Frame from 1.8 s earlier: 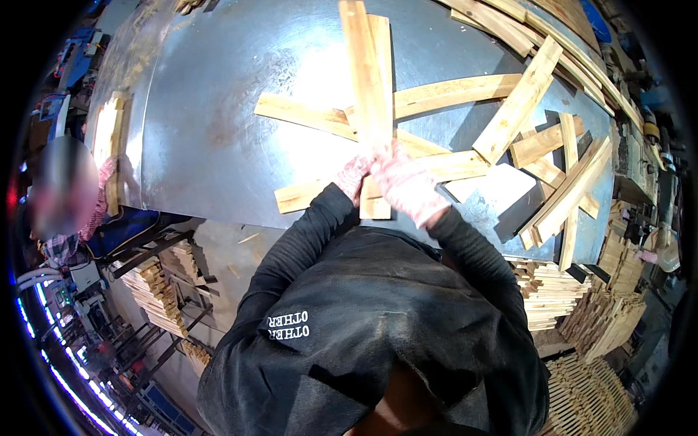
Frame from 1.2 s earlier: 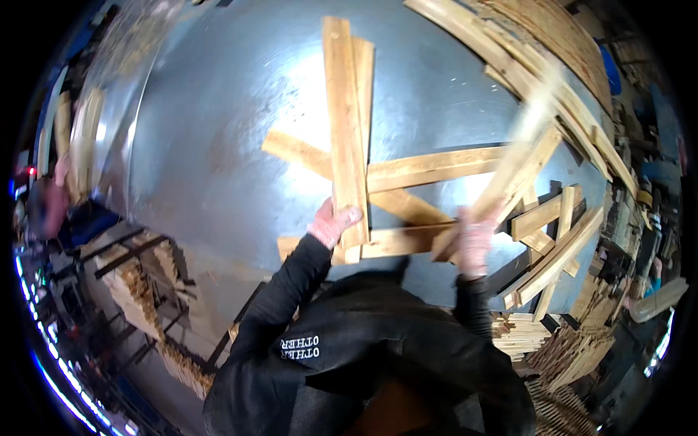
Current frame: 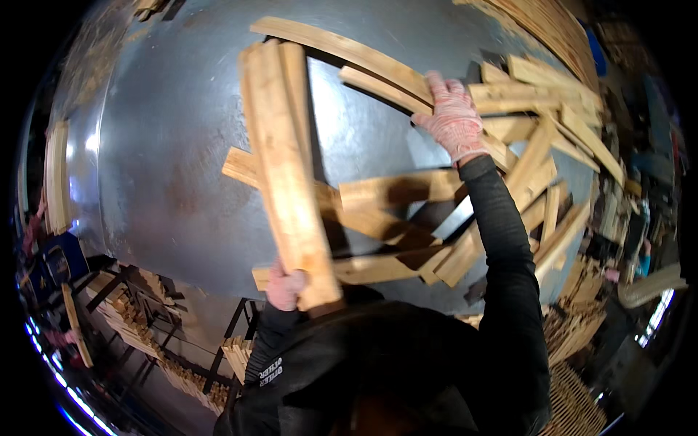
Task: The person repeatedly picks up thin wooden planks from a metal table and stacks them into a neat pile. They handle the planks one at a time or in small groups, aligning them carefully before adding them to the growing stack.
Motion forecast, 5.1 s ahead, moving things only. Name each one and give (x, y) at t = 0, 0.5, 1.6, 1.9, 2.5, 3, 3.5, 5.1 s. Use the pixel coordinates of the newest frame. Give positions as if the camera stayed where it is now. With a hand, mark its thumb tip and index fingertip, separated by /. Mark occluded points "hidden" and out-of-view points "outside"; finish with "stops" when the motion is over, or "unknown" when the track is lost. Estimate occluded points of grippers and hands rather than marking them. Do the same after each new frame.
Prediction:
stack of wooden planks: (281, 174) (230, 202) (242, 159) (243, 167) (163, 163) (154, 199) (154, 199) (166, 178)
pale wooden plank: (286, 180) (239, 213) hidden hidden hidden hidden hidden hidden
thin wooden plank: (420, 109) (358, 139) hidden hidden hidden hidden hidden hidden
long wooden plank: (365, 57) (355, 78) stops
knotty wooden plank: (338, 207) (338, 207) (338, 207) (338, 207) (338, 207) (338, 207) (330, 194) (179, 181)
flat wooden plank: (365, 269) (365, 269) (365, 269) (365, 269) (357, 264) (392, 181) (526, 145) hidden
broad wooden plank: (502, 196) (502, 196) (502, 196) (502, 196) (383, 218) hidden hidden hidden
left hand: (308, 272)/(301, 245) (279, 261)/(259, 237) (266, 239)/(213, 207) (259, 243)/(212, 214) (178, 240)/(145, 220) (182, 254)/(149, 256) (305, 199)/(312, 164) (157, 228)/(156, 224)
right hand: (427, 117)/(449, 77) (393, 194)/(401, 150) (251, 218)/(258, 191) (296, 209)/(310, 176) (415, 268)/(419, 231) (441, 211)/(436, 175) (497, 184)/(527, 136) (197, 238)/(208, 210)

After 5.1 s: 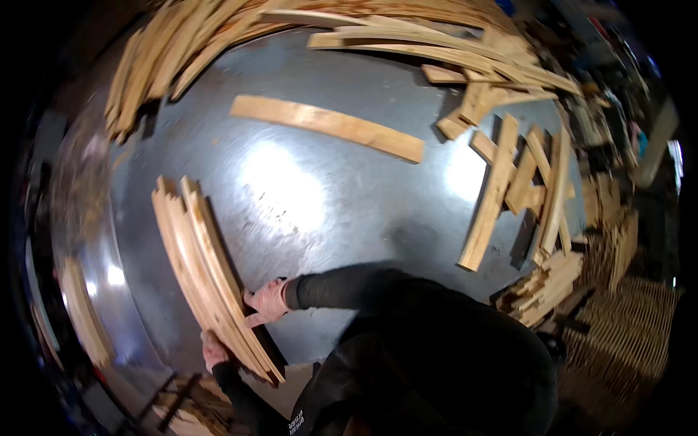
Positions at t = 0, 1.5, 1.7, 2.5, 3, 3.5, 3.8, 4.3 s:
knotty wooden plank: (224, 272) (255, 283) (255, 283) (255, 283) (255, 283) (255, 283) (255, 283) (247, 266)
small bunch of planks: hidden (466, 191) (453, 191) (452, 191) (315, 240) (279, 241) (296, 256) (276, 264)
narrow wooden plank: hidden (568, 200) (568, 200) (553, 201) (583, 185) (319, 315) hidden hidden
left hand: (210, 328)/(206, 326) (466, 217)/(452, 209) (460, 218)/(448, 211) (464, 249)/(430, 229) (345, 295)/(316, 295) (300, 290)/(278, 286) (324, 302)/(297, 290) (279, 306)/(256, 295)
right hand: (258, 319)/(257, 293) (498, 216)/(491, 201) (488, 223)/(483, 205) (540, 218)/(551, 181) (564, 212)/(589, 189) (336, 224)/(314, 222) (294, 248)/(301, 225) (266, 272)/(285, 235)

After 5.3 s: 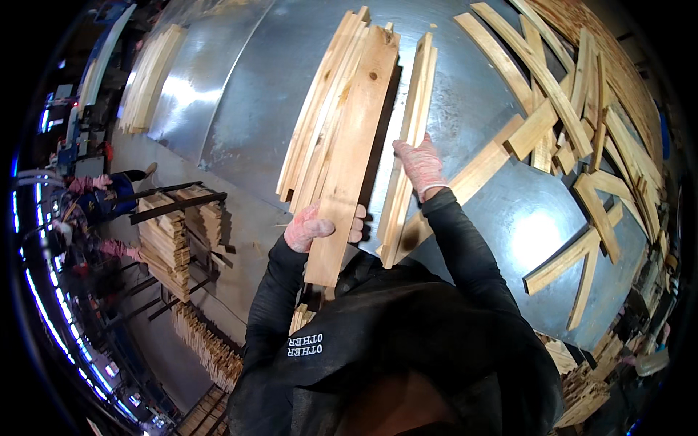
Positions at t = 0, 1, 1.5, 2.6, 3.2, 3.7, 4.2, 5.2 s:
knotty wooden plank: (351, 153) (519, 384) (517, 374) hidden hidden hidden hidden hidden
small bunch of planks: (410, 142) hidden hidden (333, 68) hidden hidden hidden hidden
smooth wooden plank: (464, 183) (464, 179) (483, 207) (469, 27) outside outside outside hidden
wooden plank with dark knot: hidden hidden hidden (522, 12) (522, 12) (501, 48) (453, 66) (479, 112)
left hand: (333, 227)/(358, 206) (418, 202)/(412, 171) (469, 223)/(463, 202) (477, 90)/(484, 81) outside (476, 84)/(477, 77) (417, 113)/(419, 101) (467, 202)/(450, 180)
right hand: (393, 141)/(414, 136) (509, 376)/(506, 381) (510, 372)/(510, 373) (451, 172)/(459, 148) (551, 75)/(574, 67) (555, 61)/(573, 66) (586, 81)/(573, 65) (583, 85)/(595, 83)

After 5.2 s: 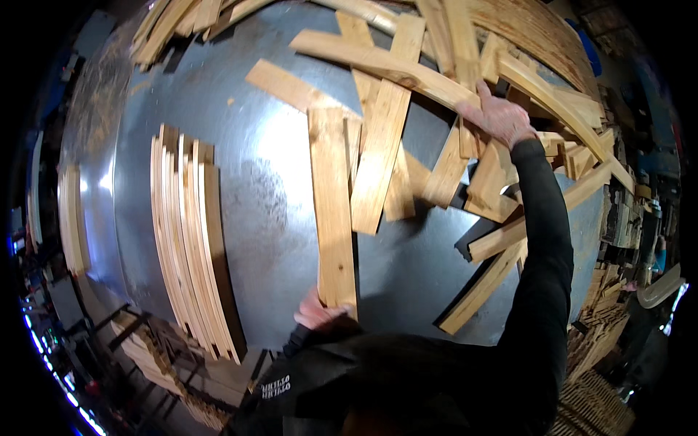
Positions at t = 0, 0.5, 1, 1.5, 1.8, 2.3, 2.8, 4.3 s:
stack of wooden planks: (194, 245) (194, 245) (194, 245) (194, 245) (194, 245) (194, 245) (194, 245) (218, 244)
wooden plank with dark knot: (333, 213) (313, 239) (105, 230) (145, 226) (146, 241) stops
pair of wooden planks: (384, 131) (384, 131) (384, 131) (384, 131) (384, 131) (348, 177) (315, 197) (246, 250)
light wooden plank: hidden hidden hidden (408, 60) (405, 137) (466, 211) (371, 209) (257, 251)
left hand: (346, 307)/(331, 283) (323, 317)/(325, 294) (162, 312)/(149, 302) (165, 288)/(151, 283) (225, 251)/(206, 236) (347, 229)/(369, 195) (325, 242)/(339, 227) (186, 292)/(173, 292)
right hand: (459, 110)/(484, 86) (377, 138)/(430, 100) (389, 173)/(405, 126) (384, 85)/(407, 39) (409, 161)/(419, 141) (480, 181)/(458, 180) (342, 194)/(354, 184) (264, 291)/(278, 253)

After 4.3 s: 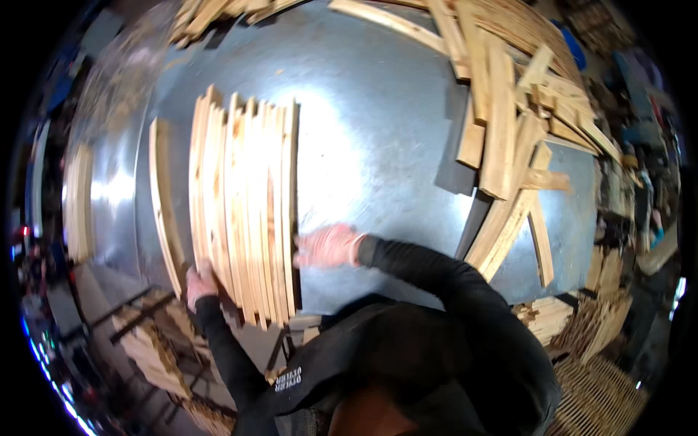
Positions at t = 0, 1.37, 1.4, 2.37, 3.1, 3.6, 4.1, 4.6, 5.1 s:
stack of wooden planks: (245, 207) (236, 220) (236, 220) (236, 220) (236, 220) (250, 223) (256, 211) (286, 203) (317, 188)
few thin planks: (393, 24) (404, 102) (411, 116) (376, 236) (370, 233) (317, 230) (319, 206) hidden hidden
wide wooden plank: (498, 120) (497, 153) (491, 157) (423, 226) (413, 226) (428, 211) (433, 204) (162, 207) (112, 217)
left hand: (204, 261)/(188, 266) (392, 115)/(368, 91) (396, 122)/(379, 104) (362, 223)/(356, 208) (366, 245)/(317, 222) (310, 259)/(276, 238) (317, 265)/(280, 245) (209, 250)/(202, 240) (144, 260)/(141, 269)
right hand: (298, 244)/(309, 212) (498, 146)/(497, 132) (492, 143)/(493, 130) (420, 208)/(415, 192) (406, 247)/(416, 221) (428, 182)/(393, 183) (436, 202)/(404, 189) (287, 166)/(300, 129) (351, 182)/(368, 171)

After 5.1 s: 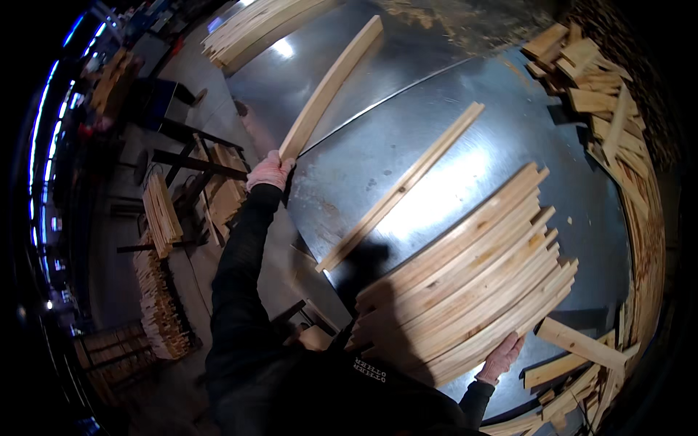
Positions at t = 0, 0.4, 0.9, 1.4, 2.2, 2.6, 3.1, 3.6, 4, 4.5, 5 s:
stack of wooden planks: (469, 283) (469, 283) (458, 282) (501, 255) (452, 271) (453, 269) (447, 265) (438, 252) (446, 229) (495, 296) (495, 296)
wooden plank with dark knot: (401, 187) (401, 187) (401, 187) (401, 187) (401, 187) (408, 182) (411, 201) (408, 184) (440, 152) (471, 327) (485, 361)
wide wooden plank: (325, 93) (371, 46) (480, 51) (480, 51) (480, 51) (480, 51) (480, 51) (480, 51) (480, 51) (480, 51) hidden
left hand: (292, 159)/(276, 159) (341, 88)/(326, 84) (486, 227)/(480, 186) (534, 175)/(534, 154) (410, 259)/(402, 224) (376, 226)/(361, 213) (369, 247)/(359, 235) (355, 239)/(347, 227) (387, 189)/(373, 170) (408, 362)/(411, 349) (437, 351)/(455, 349)
right hand: (516, 334)/(522, 331) (515, 337)/(522, 332) (530, 307)/(537, 300) (595, 323)/(592, 294) (484, 337)/(507, 312) (477, 337)/(508, 316) (462, 327)/(496, 308) (449, 316)/(485, 298) (446, 274)/(478, 266) (508, 335)/(505, 315) (522, 344)/(526, 326)

